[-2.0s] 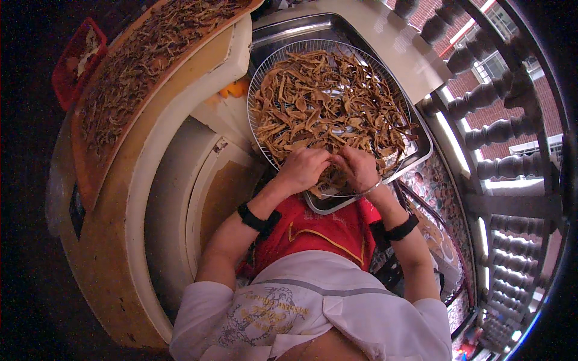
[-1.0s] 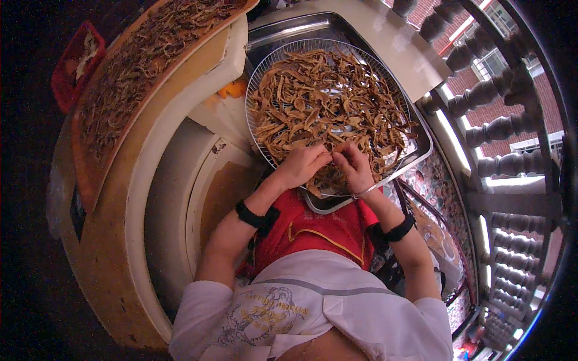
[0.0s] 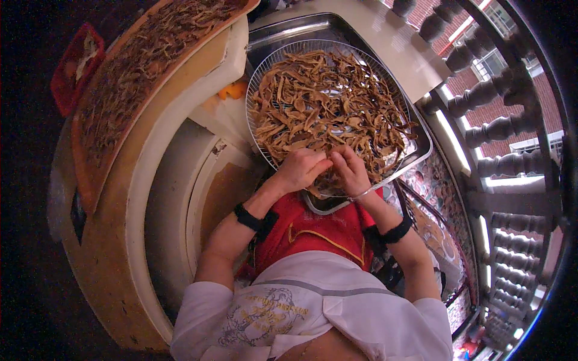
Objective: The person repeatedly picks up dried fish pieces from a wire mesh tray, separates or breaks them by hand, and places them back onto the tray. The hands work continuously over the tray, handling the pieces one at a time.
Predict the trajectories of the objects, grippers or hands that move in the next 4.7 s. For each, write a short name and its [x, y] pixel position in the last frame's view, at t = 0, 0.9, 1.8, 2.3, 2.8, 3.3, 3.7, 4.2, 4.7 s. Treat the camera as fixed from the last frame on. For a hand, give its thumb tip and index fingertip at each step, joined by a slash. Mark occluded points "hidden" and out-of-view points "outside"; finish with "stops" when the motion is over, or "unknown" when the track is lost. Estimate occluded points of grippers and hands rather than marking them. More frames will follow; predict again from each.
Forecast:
left hand: [329, 164]/[321, 163] [327, 155]/[322, 152] [323, 153]/[320, 154] [319, 150]/[313, 154] [323, 152]/[321, 149] [329, 160]/[328, 148] [327, 162]/[322, 157] [323, 153]/[319, 153] [324, 155]/[319, 151]
right hand: [332, 157]/[327, 151] [332, 154]/[329, 154] [331, 154]/[337, 161] [323, 164]/[328, 155] [328, 154]/[324, 159] stops

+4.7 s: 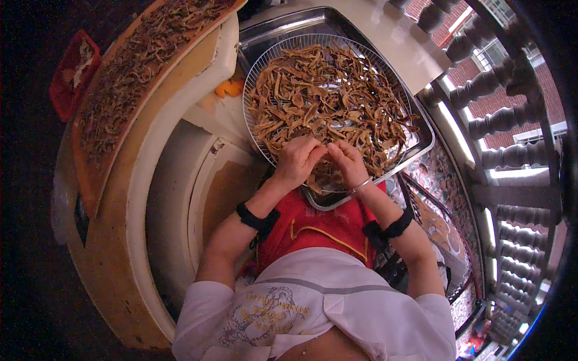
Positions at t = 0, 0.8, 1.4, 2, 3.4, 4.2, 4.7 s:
left hand: [324, 151]/[319, 147] [321, 148]/[315, 153] [323, 146]/[323, 143] [314, 139]/[312, 144] [326, 147]/[321, 146] [319, 145]/[314, 155] [304, 133]/[309, 141]
right hand: [329, 147]/[325, 153] [326, 146]/[326, 148] [343, 134]/[330, 153] [328, 148]/[327, 145] [329, 146]/[329, 155] [323, 151]/[322, 147] [326, 146]/[323, 149]

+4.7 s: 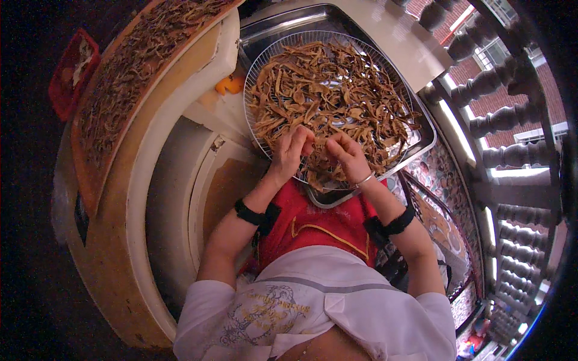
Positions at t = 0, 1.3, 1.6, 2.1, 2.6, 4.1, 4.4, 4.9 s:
dried fish piece: [320, 143] [326, 138] [326, 137] [331, 137] [361, 106] hidden hidden hidden
left hand: [304, 130]/[310, 139] [323, 143]/[317, 141] [322, 144]/[319, 139] [313, 132]/[311, 133] [319, 138]/[316, 135] [310, 131]/[312, 134] [317, 135]/[315, 128] [311, 135]/[312, 132]
right hand: [327, 143]/[324, 146] [331, 140]/[333, 132] [332, 138]/[331, 134] [334, 140]/[333, 136] [357, 97]/[358, 93] [332, 142]/[332, 139] [327, 142]/[326, 140] [322, 149]/[317, 147]

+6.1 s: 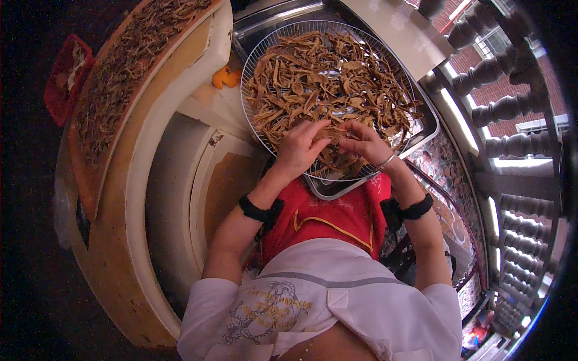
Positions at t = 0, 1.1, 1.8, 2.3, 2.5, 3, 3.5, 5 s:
dried fish strip: hidden hidden hidden [307, 147] [302, 149] [290, 154] [299, 157] [299, 157]
left hand: [327, 140]/[327, 122] [325, 135]/[321, 132] [300, 120]/[307, 120] [293, 118]/[302, 118] [288, 116]/[299, 115] [279, 108]/[284, 108] [288, 115]/[289, 112] [301, 128]/[301, 123]
right hand: [339, 142]/[337, 132] [342, 135]/[344, 136] [341, 136]/[342, 133] [316, 162]/[313, 144] [313, 171]/[308, 156] [314, 173]/[300, 164] [317, 168]/[313, 158] [336, 147]/[328, 138]

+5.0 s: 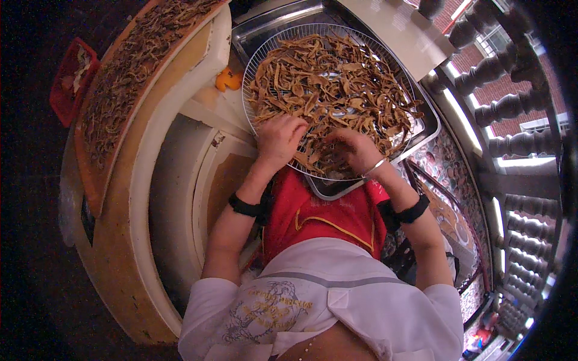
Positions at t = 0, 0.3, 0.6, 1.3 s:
left hand: [301, 129]/[302, 124] [308, 145]/[319, 137] [306, 143]/[312, 135] [303, 147]/[316, 137]
right hand: [337, 148]/[329, 139] [350, 135]/[345, 120] [347, 143]/[345, 131] [344, 144]/[344, 132]

